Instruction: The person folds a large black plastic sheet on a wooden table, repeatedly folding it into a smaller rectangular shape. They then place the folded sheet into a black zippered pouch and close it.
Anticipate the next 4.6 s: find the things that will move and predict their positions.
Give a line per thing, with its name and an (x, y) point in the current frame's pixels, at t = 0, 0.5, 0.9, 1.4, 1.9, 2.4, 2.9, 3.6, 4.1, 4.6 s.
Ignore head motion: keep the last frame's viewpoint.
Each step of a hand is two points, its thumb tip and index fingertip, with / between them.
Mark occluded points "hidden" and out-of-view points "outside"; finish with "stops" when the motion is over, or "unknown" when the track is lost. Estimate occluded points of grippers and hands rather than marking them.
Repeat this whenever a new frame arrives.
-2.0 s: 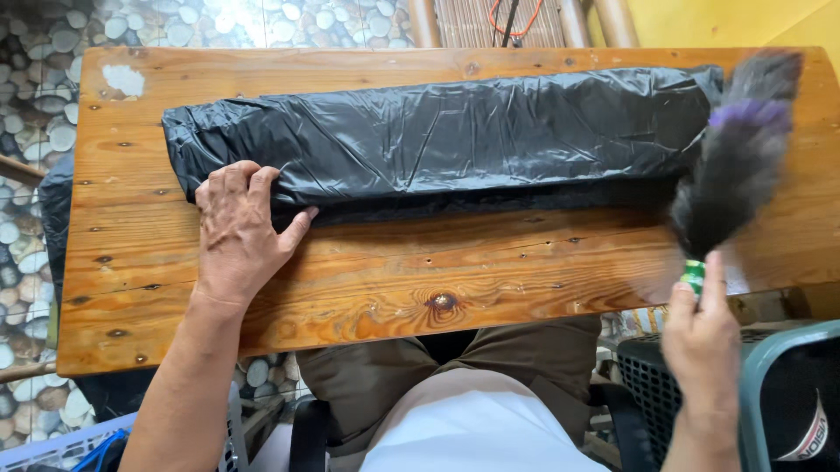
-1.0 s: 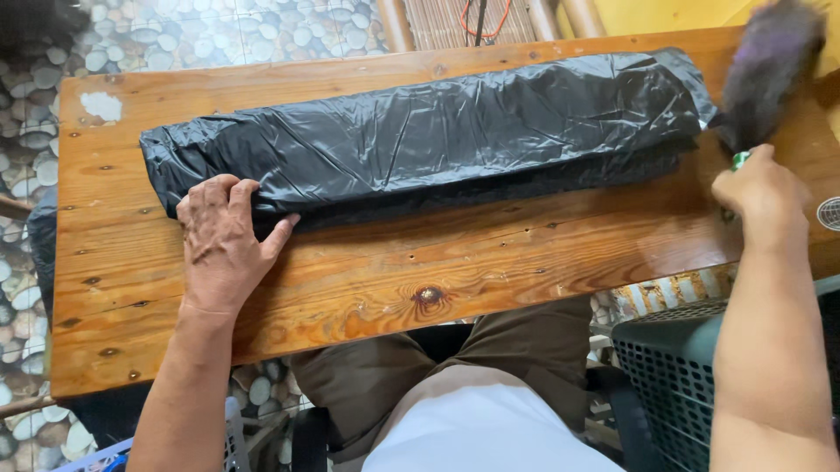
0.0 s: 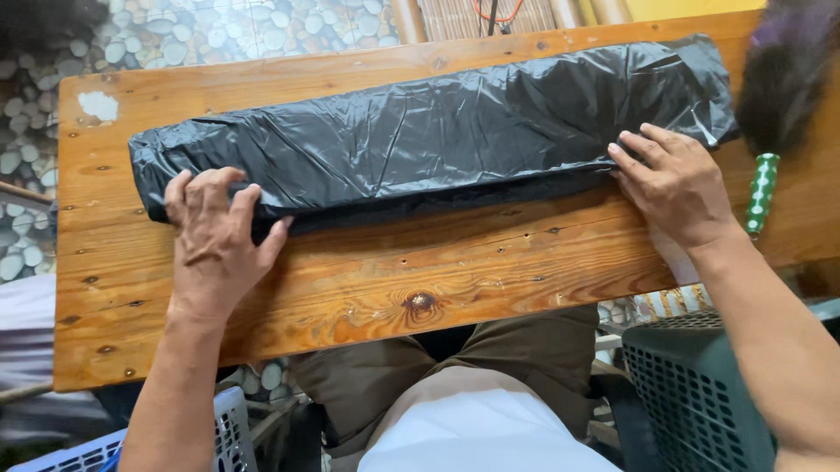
black plastic sheet: (433, 144) (444, 144) (453, 139) (440, 146) (449, 144) (443, 144) (456, 155) (465, 165) (454, 168) (444, 167)
left hand: (288, 220)/(258, 192) (469, 155)/(445, 80) (475, 163)/(453, 94) (472, 159)/(451, 94) (240, 156)/(212, 120) (197, 169)/(127, 155) (203, 182)/(182, 170) (194, 193)/(155, 159) (190, 190)/(158, 163) (194, 190)/(152, 158)
right hand: (618, 166)/(612, 150) (616, 156)/(607, 156) (612, 115)/(616, 99) (567, 102)/(597, 55) (602, 104)/(596, 61) (628, 100)/(618, 33) (618, 102)/(616, 53) (632, 96)/(629, 38) (549, 227)/(529, 177) (581, 212)/(578, 166)

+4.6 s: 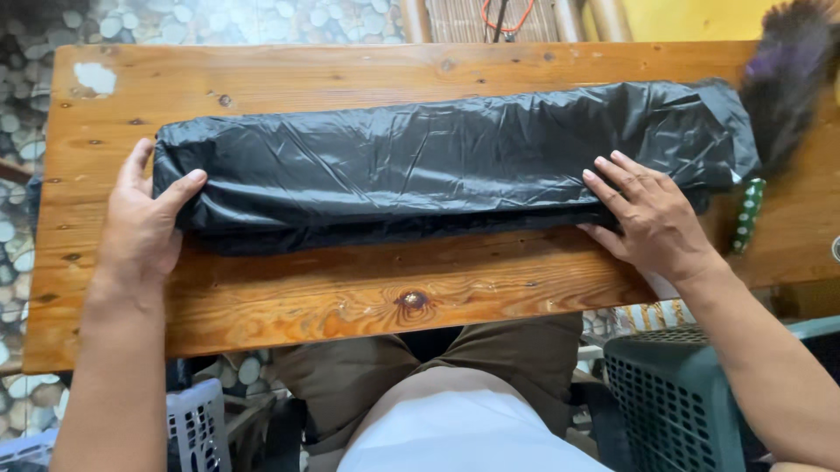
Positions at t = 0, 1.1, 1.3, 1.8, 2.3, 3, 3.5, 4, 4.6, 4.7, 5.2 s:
black plastic sheet: (453, 168) (467, 161) (471, 160) (456, 162) (458, 159) (459, 158) (465, 158) (461, 157) stops
left hand: (197, 171)/(155, 136) (299, 241)/(290, 192) (298, 230)/(294, 201) (291, 220)/(283, 204) (291, 218)/(284, 204) (283, 159)/(235, 126) (329, 162)/(280, 103) (327, 164)/(276, 106) (272, 145)/(242, 100) (271, 142)/(233, 97) (209, 153)/(184, 164)
right hand: (583, 222)/(583, 176) (595, 199)/(587, 183) (589, 206)/(585, 184) (577, 182)/(598, 180) (624, 164)/(676, 120) (626, 163)/(672, 119) (626, 165)/(670, 120) (617, 121)/(648, 81) (290, 163)/(283, 118) stops

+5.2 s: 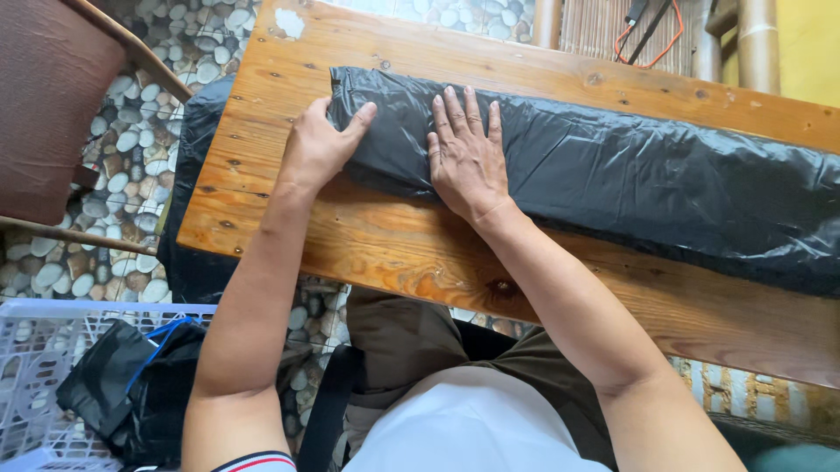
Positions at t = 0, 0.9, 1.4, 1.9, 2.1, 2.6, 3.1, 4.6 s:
black plastic sheet: (587, 170) (586, 169) (584, 168) (592, 170) (593, 169) (604, 172) (623, 177) (632, 178)
left hand: (372, 106)/(343, 111) (381, 121)/(374, 101) (431, 148)/(401, 114) (436, 152)/(401, 109) (443, 152)/(425, 117) (448, 150)/(418, 109) (433, 168)/(471, 119) (529, 156)/(522, 109)
right hand: (431, 138)/(436, 98) (432, 135)/(439, 95) (435, 136)/(441, 95) (440, 136)/(444, 96) (442, 139)/(446, 96) (456, 134)/(441, 98) (563, 66)/(509, 77) (555, 105)/(557, 77)

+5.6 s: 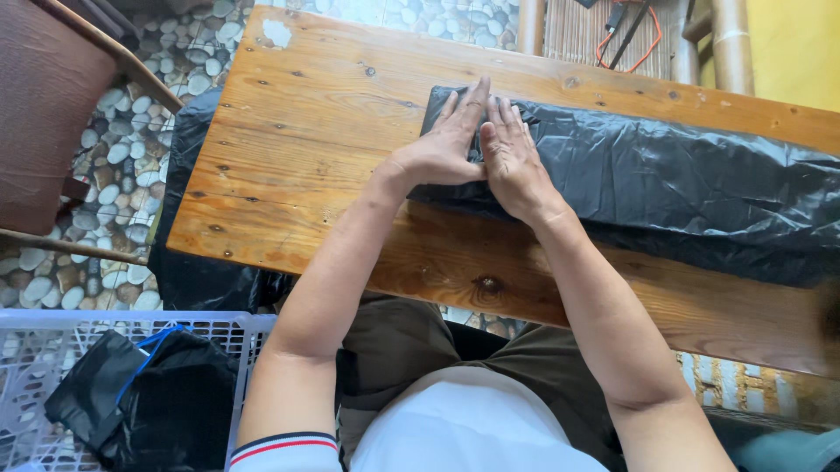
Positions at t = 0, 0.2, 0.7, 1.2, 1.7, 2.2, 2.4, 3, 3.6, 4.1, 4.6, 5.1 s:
black plastic sheet: (617, 181) (615, 183) (627, 184) (635, 184) (640, 180) (654, 183) (658, 179) (654, 179) (656, 179) (665, 179) (670, 182) (679, 181)
left hand: (483, 174)/(491, 83) (465, 126)/(459, 67) (462, 143)/(435, 128) (495, 149)/(464, 126) (479, 157)/(464, 139) (512, 173)/(465, 100) (505, 182)/(483, 106) (506, 168)/(466, 107) (472, 180)/(500, 126) (492, 179)/(527, 142) (508, 192)/(539, 151) (576, 142)/(587, 95)
right hand: (483, 131)/(491, 100) (469, 143)/(483, 107) (468, 141)/(487, 102) (487, 128)/(498, 89) (501, 131)/(507, 94) (502, 127)/(517, 95) (504, 124)/(513, 102) (505, 135)/(507, 97) (522, 121)/(514, 103) (578, 163)/(606, 124) (558, 194)/(576, 147) (566, 190)/(586, 143)

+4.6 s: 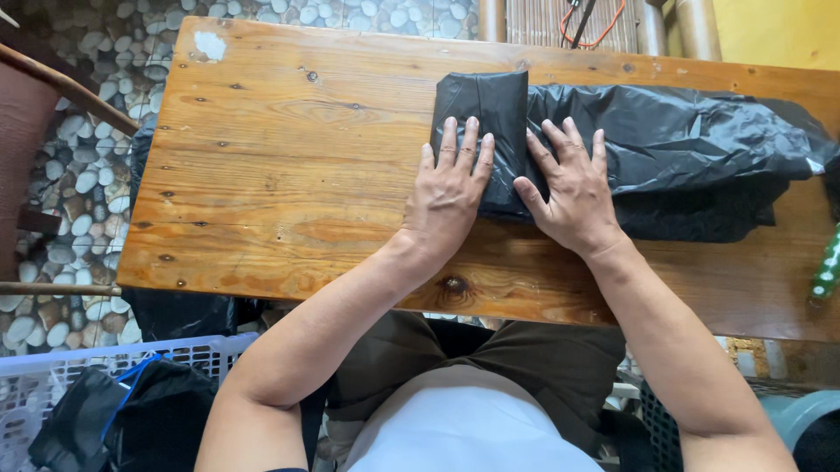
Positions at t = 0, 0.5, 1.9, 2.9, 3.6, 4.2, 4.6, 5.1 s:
black plastic sheet: (623, 160) (631, 159) (626, 162) (627, 164) (619, 158) (621, 157) (608, 159) (605, 155)
left hand: (464, 186)/(489, 141) (525, 128)/(531, 78) (526, 221)/(560, 170) (517, 210)/(538, 181) (573, 210)/(572, 167) (578, 218)/(604, 191) (583, 216)/(613, 188) (584, 219)/(614, 187)
right hand: (513, 184)/(527, 133) (521, 179)/(536, 128) (585, 222)/(590, 189) (616, 236)/(634, 196) (638, 233)/(645, 204) (655, 208)/(662, 209) (667, 171)/(713, 124) (664, 172)/(703, 129)

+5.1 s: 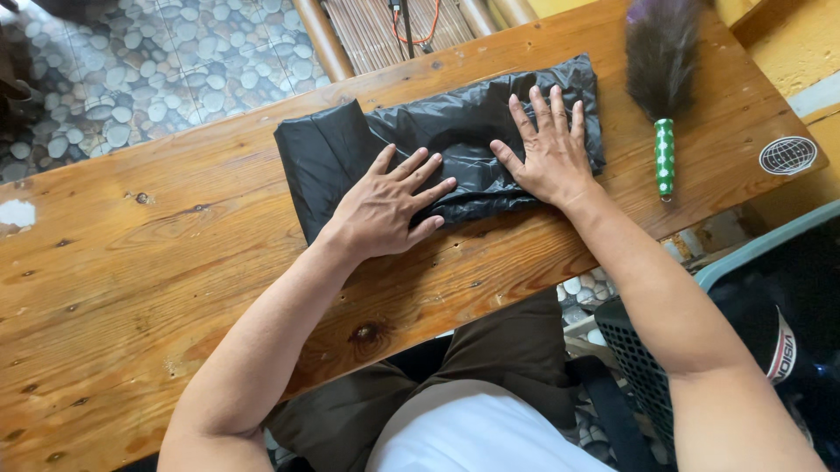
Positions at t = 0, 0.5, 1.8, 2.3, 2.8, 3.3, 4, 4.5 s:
black plastic sheet: (440, 155) (444, 155) (445, 155) (446, 151) (446, 149) (441, 141) (374, 165) (363, 170)
left hand: (444, 221)/(458, 180) (444, 224)/(455, 185) (439, 221)/(451, 183) (436, 221)/(449, 182) (435, 220)/(447, 180) (432, 226)/(438, 170) (370, 235)/(343, 148) (371, 239)/(359, 157)
right hand: (495, 147)/(511, 97) (578, 123)/(608, 95) (535, 147)/(540, 145) (492, 142)/(506, 141) (491, 138)/(509, 138) (499, 145)/(517, 132) (459, 178)/(445, 127) (385, 199)/(391, 155)

